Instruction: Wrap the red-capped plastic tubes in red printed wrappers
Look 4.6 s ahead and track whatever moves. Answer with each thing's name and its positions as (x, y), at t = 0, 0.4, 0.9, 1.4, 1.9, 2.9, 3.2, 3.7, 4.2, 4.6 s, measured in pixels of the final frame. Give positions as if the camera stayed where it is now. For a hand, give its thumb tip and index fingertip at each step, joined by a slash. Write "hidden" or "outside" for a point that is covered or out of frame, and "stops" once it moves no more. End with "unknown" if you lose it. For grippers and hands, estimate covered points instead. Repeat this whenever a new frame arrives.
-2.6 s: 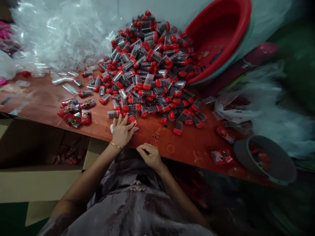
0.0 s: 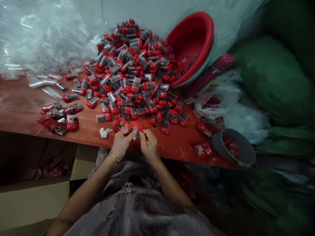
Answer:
red printed wrapper: (134, 128) (135, 133) (136, 134) (140, 139) (138, 133) (140, 132) (138, 133) (131, 134) (133, 136) (124, 140)
red-capped plastic tube: (166, 127) (166, 129) (158, 139) (148, 145) (148, 141) (144, 141) (142, 138) (137, 139) (136, 140) (127, 142)
left hand: (139, 131)/(137, 134) (137, 128)/(136, 131) (136, 129)/(136, 133) (141, 136)/(140, 136) (144, 140)/(142, 139) (147, 140)/(146, 146) (145, 139)/(146, 147) (140, 138)/(140, 141) (141, 141)/(140, 145) (132, 142)/(134, 142)
right hand: (141, 133)/(137, 135) (171, 130)/(164, 124) (157, 143)/(155, 139) (149, 147)/(147, 149) (147, 143)/(144, 145) (149, 142)/(144, 148) (147, 140)/(144, 146) (139, 146)/(141, 146) (136, 147)/(139, 148) (130, 146)/(136, 146)

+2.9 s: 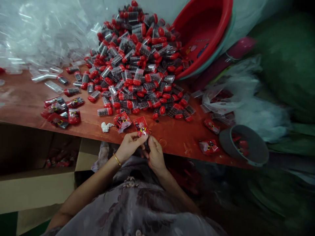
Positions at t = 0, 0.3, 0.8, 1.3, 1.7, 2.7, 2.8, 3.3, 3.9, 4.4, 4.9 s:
red printed wrapper: (142, 127) (139, 128) (132, 129) (134, 131) (125, 134) (84, 119) stops
red-capped plastic tube: (145, 136) (143, 133) (137, 133) (136, 135) (127, 137) hidden hidden hidden hidden hidden hidden
red-capped plastic tube: (105, 111) (105, 111) (105, 111) (105, 111) (105, 111) (111, 112) (124, 121) (140, 128) (156, 124) (156, 126) (156, 128)
stack of red printed wrappers: (122, 121) (122, 121) (122, 121) (122, 121) (122, 121) (122, 121) (123, 121) (126, 120) (139, 123) (137, 122) (136, 122)
left hand: (148, 135)/(147, 141) (146, 134)/(147, 142) (140, 133)/(141, 136) (142, 136)/(141, 140) (133, 137)/(135, 137) (119, 118)/(116, 117) (126, 124)/(124, 124) (127, 123)/(126, 117) (141, 125)/(143, 121) (141, 123)/(139, 114) (145, 123)/(145, 127)
right hand: (150, 137)/(145, 143) (148, 135)/(145, 141) (139, 141)/(142, 141) (136, 141)/(140, 143) (131, 140)/(137, 141) (136, 131)/(135, 131) (135, 130)/(133, 126) (141, 125)/(140, 126) (152, 123)/(154, 123) (147, 124)/(149, 124) (147, 126)/(149, 126)

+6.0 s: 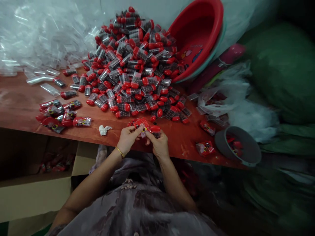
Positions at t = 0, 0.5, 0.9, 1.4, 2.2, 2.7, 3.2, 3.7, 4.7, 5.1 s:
red-capped plastic tube: (155, 132) (156, 140) (151, 142) (150, 138) (153, 138) (151, 141) (148, 139) (141, 138) (150, 136) (150, 139)
red printed wrapper: (143, 127) (142, 130) (144, 133) (143, 129) (142, 130) (139, 131) (140, 129) (133, 129) (142, 131) (144, 132)
left hand: (145, 126)/(142, 132) (142, 124)/(139, 132) (145, 127)/(142, 134) (150, 131)/(147, 134) (150, 137)/(149, 137) (149, 135)/(147, 133) (151, 135)/(153, 134) (146, 129)/(150, 124) (151, 137)/(148, 148) (155, 134)/(157, 136)
right hand: (147, 131)/(149, 133) (155, 144)/(152, 133) (154, 145)/(152, 132) (156, 141)/(156, 125) (150, 141)/(152, 133) (145, 142)/(147, 135) (153, 139)/(148, 140) (147, 142)/(143, 145) (152, 140)/(149, 139) (150, 144)/(146, 146)

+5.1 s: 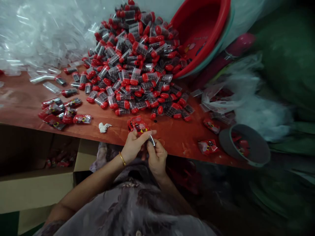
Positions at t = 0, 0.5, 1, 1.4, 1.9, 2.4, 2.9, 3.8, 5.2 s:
red printed wrapper: (142, 130) (140, 130) (99, 121) (76, 111) stops
red printed wrapper: hidden hidden hidden hidden hidden (137, 123) (141, 127) (135, 127) (137, 135)
red-capped plastic tube: hidden hidden hidden hidden hidden hidden hidden (161, 115) (147, 144)
left hand: (152, 132)/(156, 134) (148, 135)/(154, 137) (103, 120)/(111, 123) (106, 123)/(101, 120) (125, 126)/(123, 120) (135, 126)/(136, 125) (141, 128)/(139, 122) (138, 125)/(136, 130) (140, 131)/(139, 137)
right hand: (148, 142)/(145, 144) (145, 144)/(142, 143) (138, 139)/(139, 145) (144, 139)/(143, 145) (145, 139)/(144, 144) (146, 139)/(145, 143) (145, 128)/(142, 134) (163, 124)/(157, 120) (148, 146)/(147, 150)

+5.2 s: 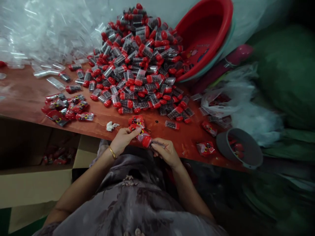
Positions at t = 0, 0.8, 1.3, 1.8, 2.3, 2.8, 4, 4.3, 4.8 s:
red printed wrapper: (141, 133) (142, 134) (144, 133) (142, 132) (141, 129) (140, 128) (142, 129) (141, 129) (132, 126)
red-capped plastic tube: (150, 142) (151, 143) (152, 143) (153, 141) (152, 141) (150, 143) (150, 140) (149, 138) (136, 132)
left hand: (144, 129)/(142, 136) (149, 136)/(147, 137) (145, 129)/(145, 139) (144, 129)/(140, 131) (142, 127)/(138, 132) (143, 128)/(141, 132) (148, 136)/(145, 135) (149, 135)/(146, 133) (137, 130)/(136, 139)
right hand: (151, 144)/(149, 148) (152, 143)/(149, 147) (153, 142)/(149, 146) (151, 143)/(146, 142) (154, 148)/(150, 136) (152, 150)/(151, 136) (150, 144)/(151, 133) (148, 143)/(151, 131) (132, 135)/(137, 139)

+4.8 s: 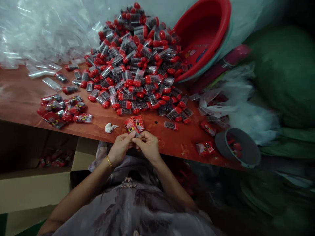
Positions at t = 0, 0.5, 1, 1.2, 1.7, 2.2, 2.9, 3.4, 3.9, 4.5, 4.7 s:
red printed wrapper: (131, 128) (81, 111) stops
stack of red printed wrappers: (138, 124) (138, 124) (139, 124) (140, 125) (138, 126) (140, 125) (139, 125) (140, 125) (140, 128) (142, 127) (145, 128)
red printed wrapper: hidden hidden hidden hidden hidden hidden hidden (141, 121) (143, 122) (154, 119) (149, 122)
left hand: (137, 132)/(135, 141) (95, 107)/(102, 109) (138, 124)/(138, 123) (140, 125)/(138, 119) (132, 122)/(127, 117) (138, 126)/(136, 128) (138, 127)/(137, 128) (140, 127)/(136, 128) (138, 120)/(136, 120) (141, 120)/(139, 117) (144, 123)/(143, 121)
right hand: (131, 136)/(137, 141) (166, 127)/(170, 121) (160, 133)/(160, 130) (155, 133)/(154, 130) (145, 127)/(146, 125) (143, 124)/(143, 125) (140, 125)/(143, 122) (147, 122)/(146, 121) (147, 123)/(145, 124) (156, 121)/(154, 122) (154, 125)/(153, 124)

